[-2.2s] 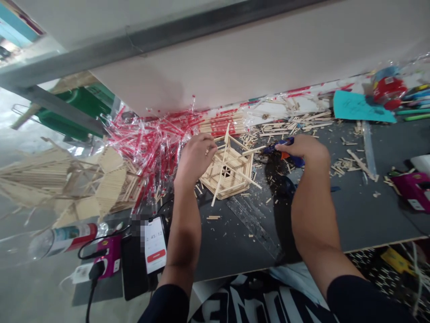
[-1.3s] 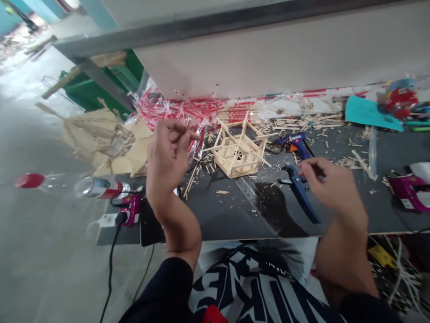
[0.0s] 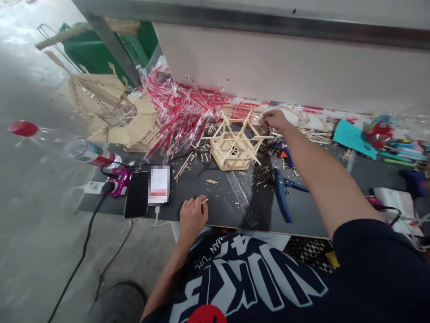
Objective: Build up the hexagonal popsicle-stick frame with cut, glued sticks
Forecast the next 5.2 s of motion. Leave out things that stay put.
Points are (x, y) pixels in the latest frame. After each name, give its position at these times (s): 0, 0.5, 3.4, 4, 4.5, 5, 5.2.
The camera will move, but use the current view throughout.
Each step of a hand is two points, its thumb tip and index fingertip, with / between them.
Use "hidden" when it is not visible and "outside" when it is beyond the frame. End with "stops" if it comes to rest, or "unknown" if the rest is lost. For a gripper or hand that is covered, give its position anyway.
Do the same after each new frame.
bundle of chopsticks in red-printed wrappers: (242, 111) (242, 111) (358, 119) (324, 204) (285, 205) (257, 202) (269, 209)
left hand: (200, 201)/(205, 200) (201, 199)/(205, 199) (200, 198)/(205, 191) (269, 203)/(263, 216) (270, 216)/(261, 220) (256, 212)/(249, 215) (258, 210)/(256, 206)
right hand: (263, 121)/(259, 119) (258, 120)/(259, 115) (339, 143)/(346, 156) (286, 216)/(277, 220) (263, 222)/(257, 225) (246, 217)/(242, 207) (256, 220)/(262, 192)

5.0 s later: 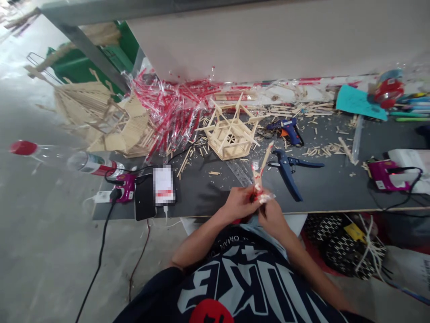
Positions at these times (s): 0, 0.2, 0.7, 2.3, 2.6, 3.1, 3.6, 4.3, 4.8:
bundle of chopsticks in red-printed wrappers: (261, 184) (272, 187) (298, 178) hidden (294, 172) (281, 178) (277, 176) (269, 167) (272, 170)
left hand: (263, 196)/(257, 200) (264, 194)/(263, 190) (269, 187)/(268, 179) (232, 181)/(233, 180) (235, 181)/(237, 179) (288, 187)/(293, 167) (286, 180)/(287, 176) (280, 167)/(281, 174) (280, 165)/(280, 174)
right hand: (253, 202)/(248, 193) (263, 202)/(265, 173) (284, 161)/(283, 177) unknown

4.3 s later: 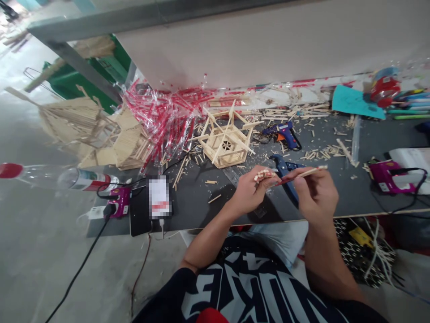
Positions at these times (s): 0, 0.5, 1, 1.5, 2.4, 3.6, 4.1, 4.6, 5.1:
bundle of chopsticks in red-printed wrappers: (266, 177) (270, 179) (271, 175) (268, 173) (245, 170) (234, 181) (245, 175) (254, 171) (257, 173)
left hand: (278, 178)/(280, 184) (278, 176)/(279, 183) (279, 175)/(280, 177) (275, 173)/(282, 172) (255, 168)/(258, 169) (251, 174)/(250, 176) (258, 174)/(262, 170) (269, 176)/(266, 174) (263, 175)/(261, 180)
right hand: (296, 177)/(293, 177) (284, 179)/(282, 195) (287, 178)/(282, 177) (300, 171)/(295, 174) (270, 178)/(264, 190) (277, 172)/(273, 178) (253, 173)/(252, 179) (247, 177)/(242, 179) (264, 187)/(259, 161)

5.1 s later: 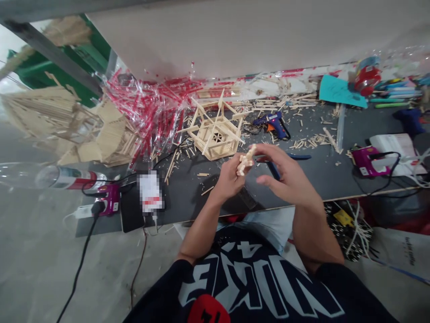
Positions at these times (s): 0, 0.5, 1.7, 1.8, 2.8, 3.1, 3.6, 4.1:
bundle of chopsticks in red-printed wrappers: (246, 162) (249, 168) (221, 197) (220, 197) (222, 184) (228, 189) (198, 214) (183, 214)
bunch of bare wooden chopsticks: hidden hidden hidden hidden hidden hidden (207, 128) (170, 148)
left hand: (251, 163)/(250, 169) (261, 171)/(248, 184) (231, 192)/(232, 194) (233, 194)/(233, 194) (233, 197)/(230, 201) (234, 206)/(233, 211) (201, 227)/(206, 231) (190, 224)/(197, 226)
right hand: (253, 175)/(248, 150) (242, 165)/(248, 161) (216, 184)/(228, 182) (216, 182)/(228, 181) (222, 150)/(226, 170) (240, 123)/(239, 151) (187, 25)/(214, 77) (145, 114)/(149, 109)

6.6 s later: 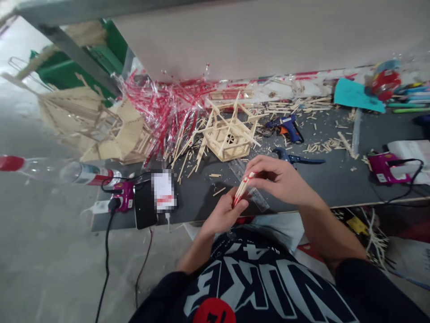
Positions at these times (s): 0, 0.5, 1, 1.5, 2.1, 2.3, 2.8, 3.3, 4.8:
bundle of chopsticks in red-printed wrappers: (242, 189) (259, 169) (268, 161) (269, 156) (263, 160) (262, 161) (325, 160) (304, 179) (290, 177)
empty red and clear plastic wrappers: hidden hidden hidden hidden hidden hidden (164, 104) (161, 95) hidden
left hand: (247, 200)/(245, 202) (252, 182)/(249, 180) (253, 172)/(256, 166) (257, 171)/(261, 164) (255, 164)/(255, 166) (252, 168)/(252, 170) (169, 125)/(171, 129) (177, 110)/(165, 99) (174, 155)/(172, 153)
right hand: (243, 180)/(248, 180) (251, 171)/(259, 168) (259, 164)/(260, 164) (266, 162)/(264, 161) (264, 160)/(260, 158) (265, 158)/(261, 160) (328, 153)/(317, 165) (295, 171)/(295, 187) (275, 170)/(280, 185)

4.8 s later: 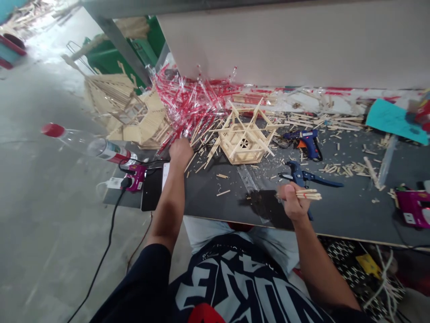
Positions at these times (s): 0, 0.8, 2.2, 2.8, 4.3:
bundle of chopsticks in red-printed wrappers: (300, 195) (307, 193) (316, 192) (317, 189) (314, 194)
bunch of bare wooden chopsticks: (200, 144) (198, 140) (161, 149) (211, 148) (207, 154)
left hand: (188, 150)/(187, 147) (190, 146)/(187, 144) (169, 166)/(177, 170) (207, 155)/(202, 158) (203, 134)/(200, 130)
right hand: (285, 184)/(288, 200) (293, 182)/(294, 199) (302, 181)/(301, 198) (306, 179)/(303, 197) (301, 183)/(299, 199)

